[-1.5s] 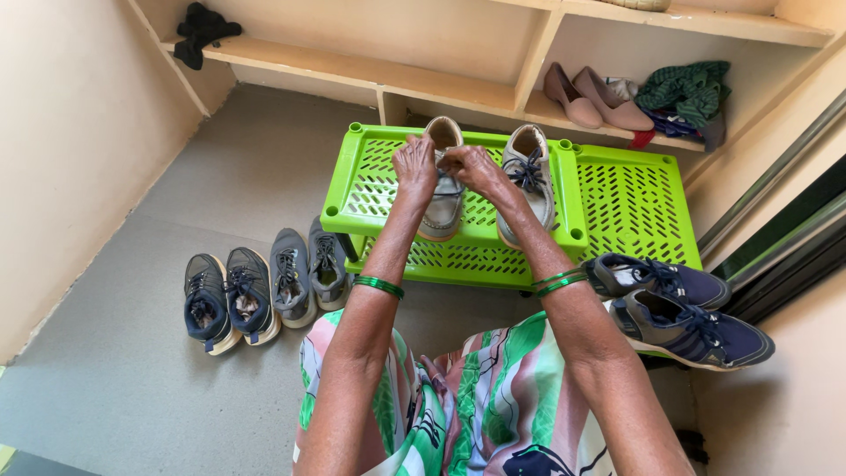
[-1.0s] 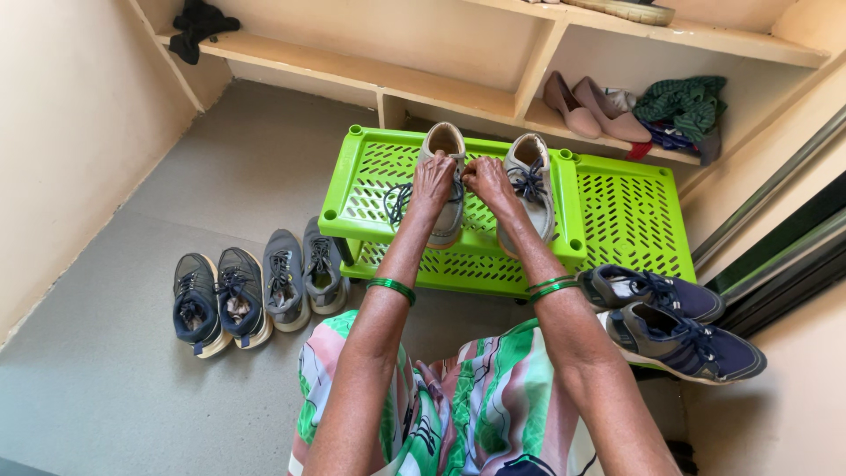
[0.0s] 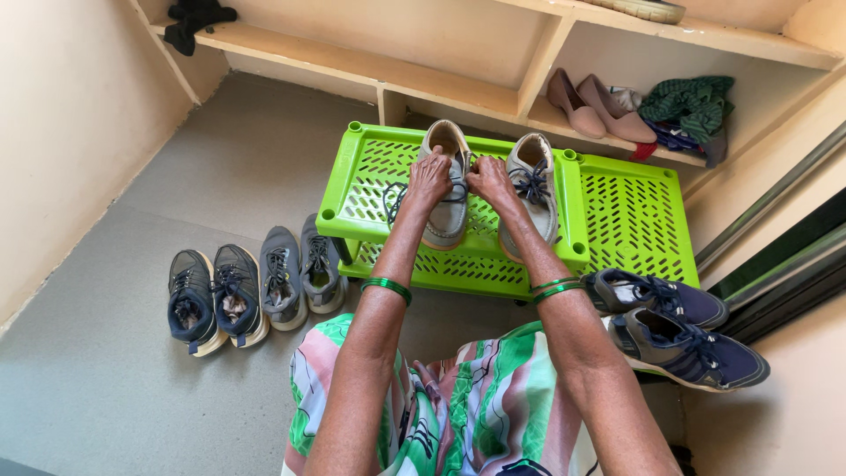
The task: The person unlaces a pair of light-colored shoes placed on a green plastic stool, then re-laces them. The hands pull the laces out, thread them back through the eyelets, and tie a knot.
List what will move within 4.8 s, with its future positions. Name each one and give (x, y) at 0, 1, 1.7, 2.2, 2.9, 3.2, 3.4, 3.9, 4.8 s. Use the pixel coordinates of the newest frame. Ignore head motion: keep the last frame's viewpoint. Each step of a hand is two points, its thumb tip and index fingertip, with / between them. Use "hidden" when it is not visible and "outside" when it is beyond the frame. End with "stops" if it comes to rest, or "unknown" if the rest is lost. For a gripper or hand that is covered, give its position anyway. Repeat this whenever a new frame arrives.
dark navy shoelace: (423, 193) (467, 153) (485, 167) (486, 156) (525, 131) (551, 139) (556, 140) (532, 169) (530, 174)
left hand: (443, 178)/(444, 173) (460, 158)/(456, 159) (492, 150)/(485, 153) (452, 147)/(447, 155) (450, 146)/(445, 157) (430, 153)/(433, 160) (422, 155)/(415, 155) (472, 161)/(465, 144) (463, 157)/(458, 142)
right hand: (471, 176)/(474, 181) (551, 114)/(549, 109) (494, 151)/(490, 145) (554, 142)/(569, 119) (581, 124)/(575, 122) (610, 134)/(603, 136) (608, 140)/(602, 141) (475, 167)/(472, 151) (466, 168)/(463, 154)

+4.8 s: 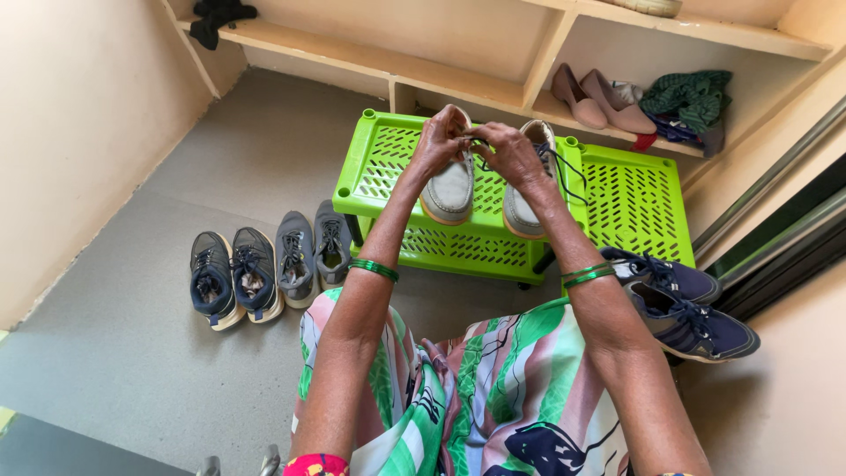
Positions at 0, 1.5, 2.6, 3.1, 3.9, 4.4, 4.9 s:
left hand: (468, 139)/(464, 124) (457, 170)/(454, 160) (449, 166)/(435, 143) (438, 152)/(435, 150) (442, 151)/(444, 149) (441, 155)/(445, 151) (450, 158)/(440, 151)
right hand: (471, 147)/(468, 133) (502, 156)/(503, 150) (491, 162)/(490, 160) (478, 150)/(471, 148) (462, 164)/(469, 157) (463, 163)/(470, 157) (489, 145)/(484, 142)

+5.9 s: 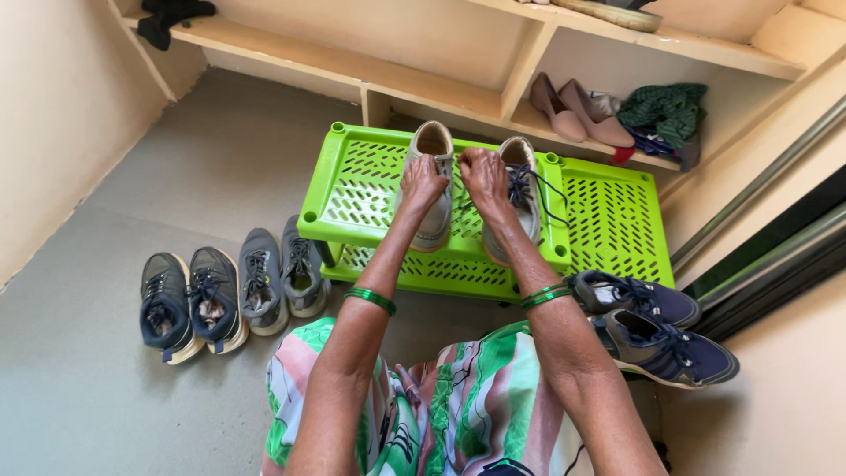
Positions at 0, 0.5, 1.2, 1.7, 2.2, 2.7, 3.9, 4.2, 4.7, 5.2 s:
light grey shoe: (428, 188) (425, 191) (425, 191) (425, 191) (426, 189) (425, 192) (434, 188) (424, 184) (391, 183) (389, 178)
dark navy shoelace: (524, 173) (482, 180) (431, 195) (377, 133) (399, 121) (402, 142) (373, 171) stops
dark navy shoelace: (520, 188) (520, 188) (520, 188) (520, 188) (520, 188) (520, 188) (520, 188) (520, 188) (520, 188) (502, 184)
left hand: (440, 177)/(432, 166) (384, 87)/(400, 99) (459, 128)/(458, 135) (405, 105)/(414, 97) (428, 140)/(428, 110) (414, 139)/(417, 114) (410, 183)/(414, 182) (402, 175)/(404, 173) (364, 175)/(364, 180) (482, 182)/(483, 182)
right hand: (463, 161)/(459, 157) (458, 183)/(463, 177) (464, 113)/(460, 106) (490, 136)/(488, 135) (447, 137)/(436, 118) (467, 139)/(460, 129) (467, 162)/(465, 158) (525, 162)/(522, 159) (529, 189)/(533, 191) (515, 201)/(534, 181)

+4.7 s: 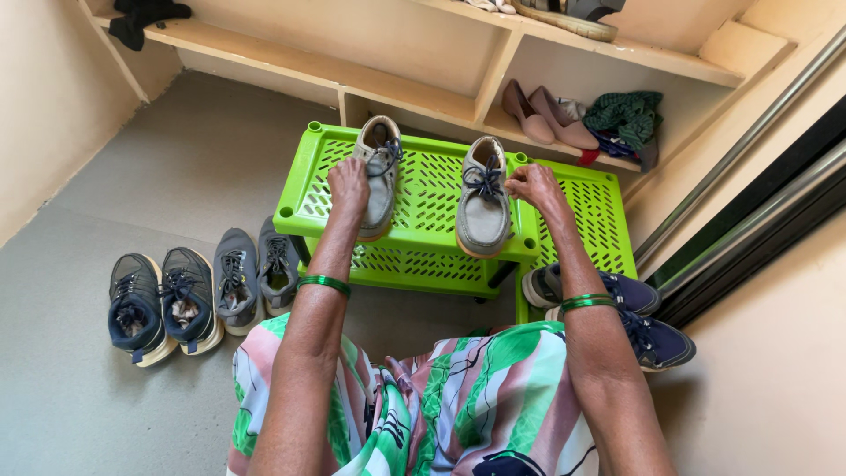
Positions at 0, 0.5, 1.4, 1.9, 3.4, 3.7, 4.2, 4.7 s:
light grey shoe: (484, 197) (486, 193) (469, 191) (466, 195) (464, 192) stops
dark navy shoelace: (482, 181) (485, 174) (470, 174) (463, 181) (460, 175) (464, 177) (460, 175) (453, 171)
left hand: (349, 173)/(349, 178) (464, 179)/(465, 179) (453, 188)/(455, 166) (455, 201)/(448, 176) (461, 191)/(450, 164) (461, 190)/(454, 156) (463, 189)/(470, 163) (464, 184)/(468, 161)
right hand: (508, 185)/(512, 187) (495, 197)/(513, 178) (488, 193)/(497, 187) (487, 195)/(493, 191) (478, 187)/(481, 186) (489, 180)/(493, 190) (471, 180)/(483, 191) (477, 174)/(484, 187)

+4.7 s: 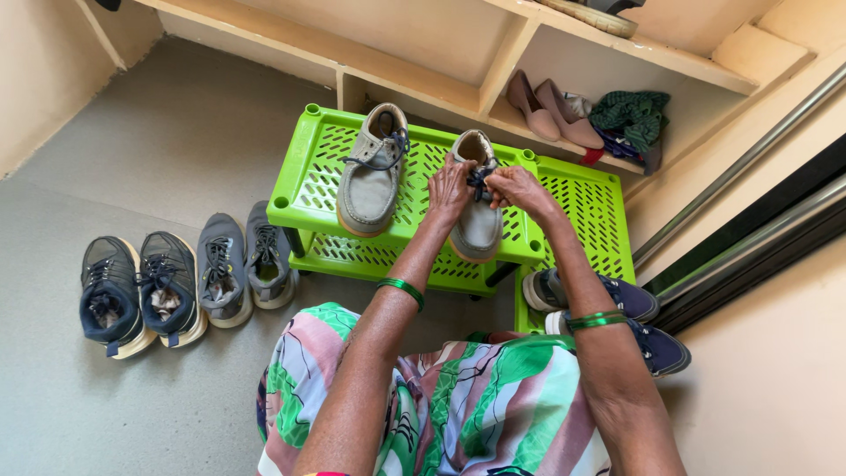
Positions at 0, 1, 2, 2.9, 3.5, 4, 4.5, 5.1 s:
dark navy shoelace: (480, 181) (477, 178) (473, 179) (474, 175) (475, 170) (489, 168) (469, 171) (471, 165)
left hand: (470, 186)/(475, 163) (468, 185)/(463, 166) (477, 173)/(473, 184) (475, 179)/(469, 187) (485, 189)/(487, 193) (504, 133)/(495, 147) (471, 94)/(471, 104) (461, 120)/(442, 115)
right hand: (488, 177)/(493, 192) (524, 150)/(514, 155) (486, 182)/(480, 188) (488, 188)/(491, 178) (483, 192)/(487, 163) (483, 189)/(486, 163) (481, 165)/(484, 162) (481, 166)/(483, 161)

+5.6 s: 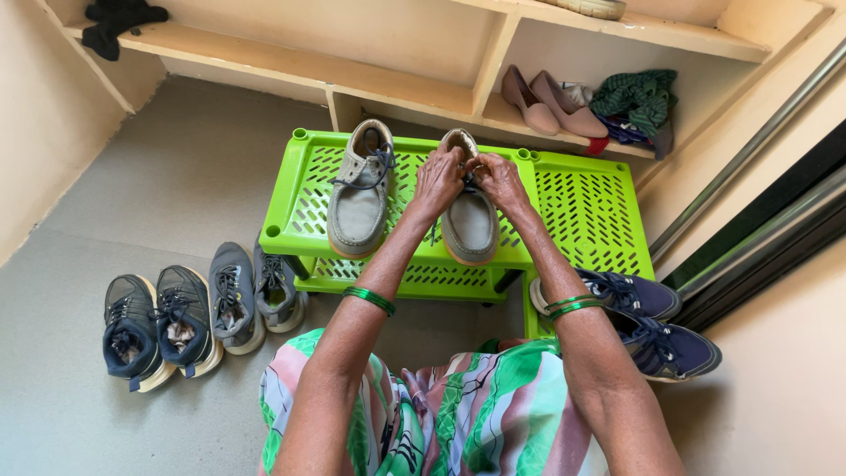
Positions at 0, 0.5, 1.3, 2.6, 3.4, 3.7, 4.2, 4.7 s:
dark navy shoelace: (467, 181) (459, 186) (470, 180) (464, 182) (460, 183) (462, 181) (464, 178) (496, 160)
right hand: (476, 173)/(468, 165) (467, 172)/(467, 164) (478, 160)/(480, 158) (469, 182)/(473, 172) (470, 175)/(473, 170) (472, 174)/(477, 168) (470, 167)/(472, 151) (573, 117)/(579, 106)

